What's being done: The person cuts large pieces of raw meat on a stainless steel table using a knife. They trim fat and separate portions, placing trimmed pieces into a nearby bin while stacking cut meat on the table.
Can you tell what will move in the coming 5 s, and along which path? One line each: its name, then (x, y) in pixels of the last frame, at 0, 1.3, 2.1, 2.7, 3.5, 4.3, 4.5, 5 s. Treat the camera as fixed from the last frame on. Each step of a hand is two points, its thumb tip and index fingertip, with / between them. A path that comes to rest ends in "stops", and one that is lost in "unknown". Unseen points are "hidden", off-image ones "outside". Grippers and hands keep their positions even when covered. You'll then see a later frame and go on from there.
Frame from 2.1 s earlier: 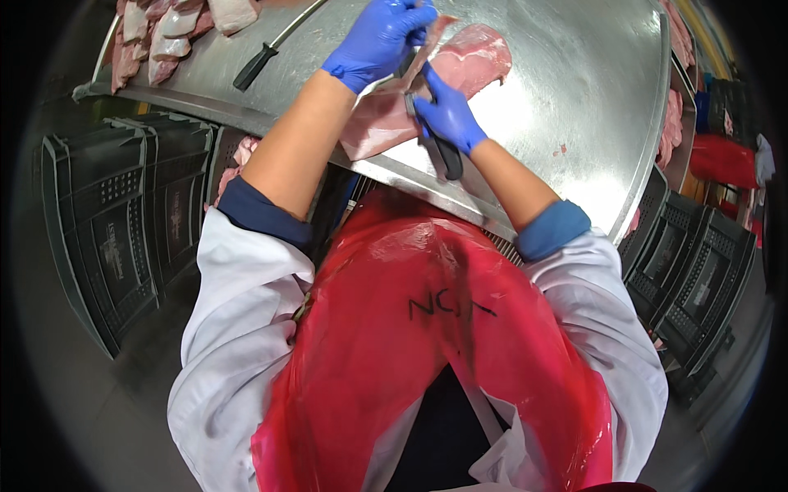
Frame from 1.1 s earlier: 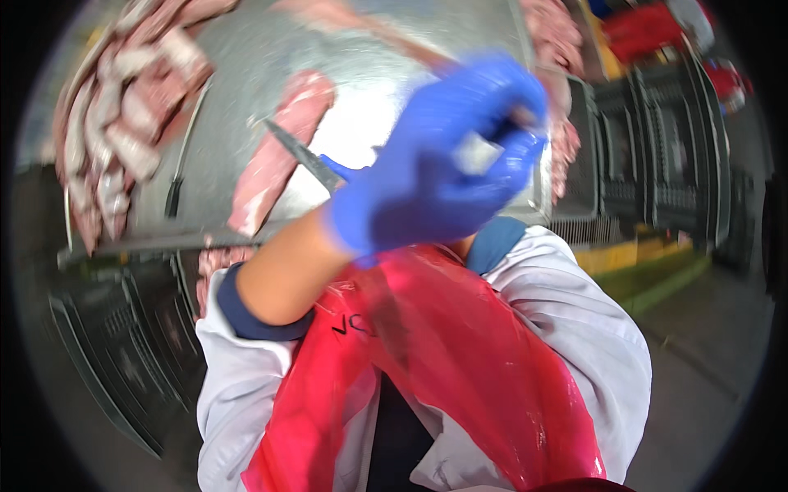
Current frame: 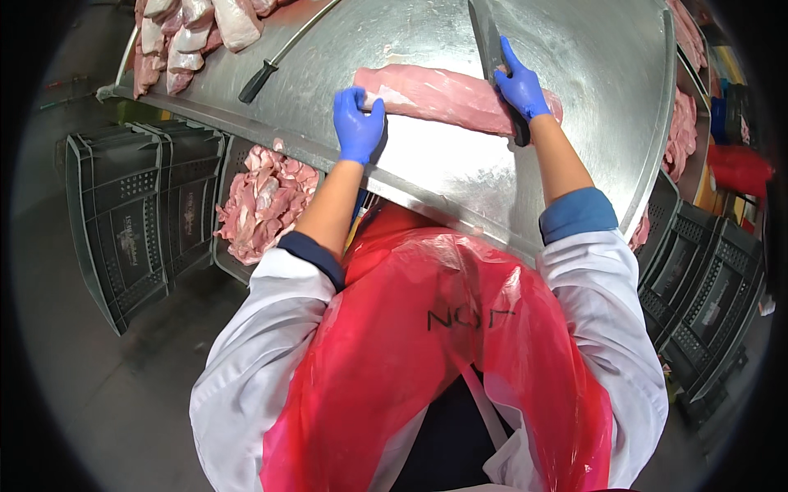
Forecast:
large black-handled knife: (496, 61) (500, 202) (390, 142) (412, 144) (418, 88) (407, 170) (371, 160) (442, 171)
lean pink pork loin: (453, 98) (454, 114) (454, 114) (454, 114) (418, 111) (429, 103) stops
small fatty meat scrap: hidden hidden (379, 129) (257, 158) hidden hidden hidden hidden
small fatty meat scrap: hidden hidden hidden hidden hidden (343, 130) (338, 122) (114, 147)
left hand: (378, 103)/(368, 99) (364, 152)/(357, 140) (376, 127)/(373, 126) (257, 159)/(253, 163) (355, 153)/(351, 145) (348, 128)/(347, 126) (343, 120)/(342, 120) (141, 135)/(138, 128)
right hand: (497, 71)/(504, 39) (532, 213)/(510, 182) (404, 152)/(388, 118) (441, 154)/(415, 127) (424, 100)/(418, 63) (417, 179)/(401, 147) (370, 152)/(357, 117) (454, 197)/(455, 155)

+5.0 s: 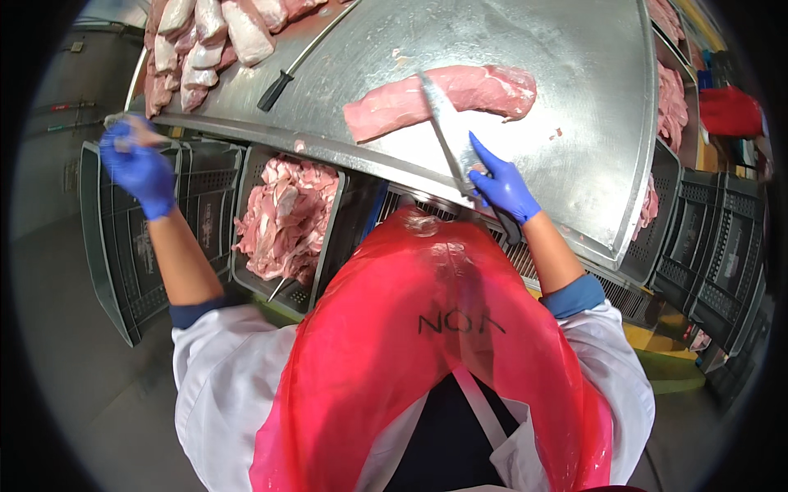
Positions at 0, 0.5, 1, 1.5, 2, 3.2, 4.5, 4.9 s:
large black-handled knife: (461, 154) (457, 63) (454, 121) (530, 170) (598, 218) (478, 64) (532, 112) (528, 115)
black-handled honing steel: (305, 53) (305, 53) (305, 53) (305, 53) (305, 53) (448, 104) (535, 163) (255, 127)
lean pink pork loin: (441, 93) (443, 97) (457, 107) (493, 100) (544, 92) hidden hidden hidden
short pink pork loin portion: hidden hidden (401, 130) outside hidden hidden hidden hidden
left hand: (170, 124)/(168, 117) (407, 110)/(397, 87) (416, 133)/(422, 118) outside (552, 75)/(545, 59) (406, 143)/(405, 141) (465, 189)/(456, 175) (269, 167)/(265, 168)
right hand: (474, 177)/(470, 138) (461, 81)/(465, 47) (473, 155)/(465, 115) (540, 204)/(544, 167) (590, 240)/(609, 215) (481, 92)/(487, 58) (543, 155)/(537, 157) (529, 134)/(524, 144)

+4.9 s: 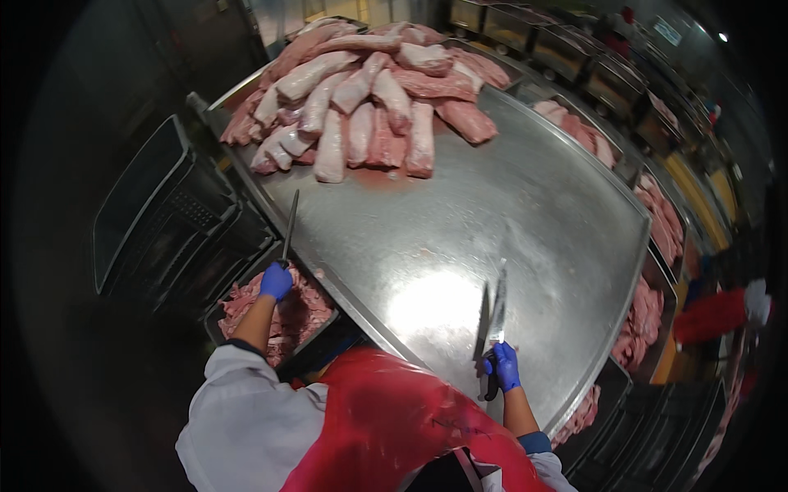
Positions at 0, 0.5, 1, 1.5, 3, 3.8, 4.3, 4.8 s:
large black-handled knife: (496, 326) (502, 318) (504, 324) (508, 316) (518, 243) (514, 391) (544, 384) (454, 295)
black-handled honing steel: (289, 234) (277, 205) stops
fat-capped pork loin: (314, 73) (314, 73) (319, 72) (384, 161) (471, 269) (461, 265) (466, 295) (457, 292)
thick strip of red meat: hidden hidden hidden hidden hidden (496, 259) (513, 320) (457, 272)
left hand: (282, 271)/(278, 269) (291, 121)/(277, 103) (304, 92)/(303, 82) (400, 208)/(393, 189) (496, 245)/(504, 221) (487, 257)/(481, 228) (488, 317)/(493, 301) (459, 252)/(461, 251)
right hand: (491, 342)/(484, 347) (499, 328)/(493, 336) (499, 328)/(491, 334) (493, 331)/(487, 332) (518, 247)/(530, 226) (503, 413)/(525, 390) (531, 397)/(555, 381) (458, 301)/(462, 278)

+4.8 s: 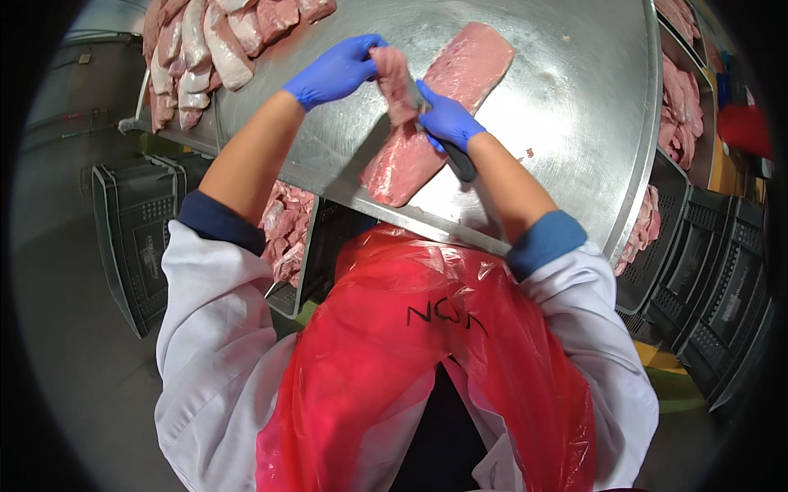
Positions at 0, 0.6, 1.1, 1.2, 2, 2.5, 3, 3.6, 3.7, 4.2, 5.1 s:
large black-handled knife: (421, 113) (420, 175) (376, 183) (407, 195) (360, 150) (379, 161) (463, 48) (430, 62) (437, 76) (453, 187) (413, 106)
thick strip of red meat: (394, 84) (343, 82) (132, 172) (135, 239) hidden hidden hidden hidden hidden hidden hidden
ragged pink meat scrap: hidden hidden (339, 166) (339, 166) (309, 181) (218, 237) hidden hidden hidden hidden hidden
left hand: (381, 60)/(387, 58) (316, 63)/(335, 43) (80, 216)/(84, 182) (102, 259)/(108, 241) (331, 177)/(329, 174) (241, 241)/(238, 233) (368, 140)/(378, 107) (411, 173)/(399, 138) (387, 163)/(374, 131) (380, 109)/(375, 103) (416, 101)/(416, 102)
right hand: (426, 118)/(423, 89) (450, 195)/(423, 158) (393, 195)/(371, 166) (427, 204)/(403, 173) (385, 164)/(366, 131) (402, 166)/(377, 131) (474, 63)/(465, 27) (435, 72)/(432, 39) (442, 89)/(439, 56) (463, 201)/(464, 148) (436, 131)/(419, 95)

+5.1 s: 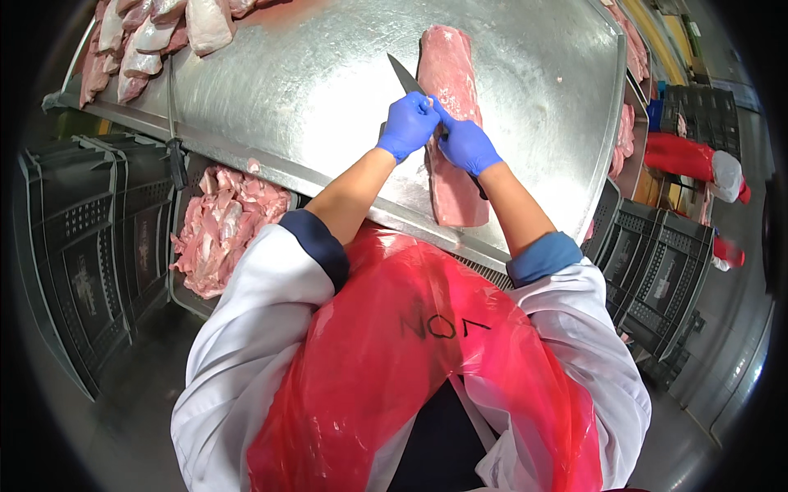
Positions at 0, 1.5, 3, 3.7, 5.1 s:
large black-handled knife: (430, 113) (475, 168) (546, 225) (582, 270) (568, 213)
fat-capped pork loin: (453, 123) (453, 123) (451, 134) (504, 185) (487, 128)
left hand: (431, 109)/(429, 109) (426, 181)/(417, 183) (444, 158)/(469, 140) (485, 162)/(492, 145) (471, 156)/(485, 111)
right hand: (449, 142)/(438, 104) (476, 189)/(482, 151) (534, 260)/(560, 230) (563, 285)/(587, 274) (556, 222)/(581, 209)

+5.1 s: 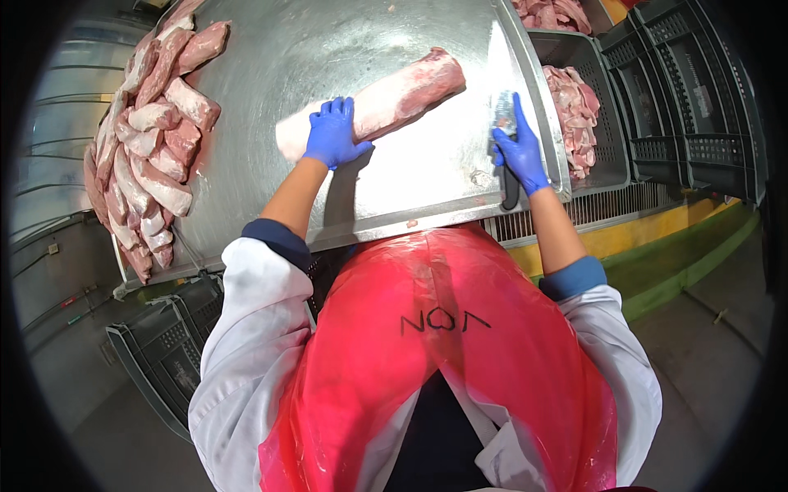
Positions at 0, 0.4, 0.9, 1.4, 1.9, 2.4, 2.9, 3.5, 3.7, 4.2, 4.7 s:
large black-handled knife: (502, 111) (432, 71) (439, 177) (457, 79) (395, 80) (412, 137) (372, 139) (352, 184) (321, 168) (330, 203) (445, 70)
fat-capped pork loin: (373, 108) (362, 121) (366, 120) (354, 121) (357, 121) stops
long strip of pork fat: hidden hidden hidden hidden (375, 86) (354, 102) (340, 84) (308, 103) (297, 107) (324, 27) (555, 110)
left hand: (371, 143)/(350, 101) (356, 127)/(342, 111) (355, 119)/(343, 108) (405, 81)/(392, 82) (387, 75)/(378, 89) (355, 69)/(356, 74) (339, 52)/(338, 56) (273, 55)/(272, 58) (255, 54)/(255, 59) (233, 47)/(243, 56) (367, 111)/(351, 87)
right hand: (495, 131)/(517, 94) (433, 91)/(443, 56) (447, 190)/(450, 150) (450, 93)/(468, 60) (409, 106)/(398, 75) (422, 139)/(400, 111) (378, 143)/(360, 119) (353, 183)/(338, 152) (329, 178)/(317, 150) (325, 207)/(315, 174) (437, 85)/(452, 53)

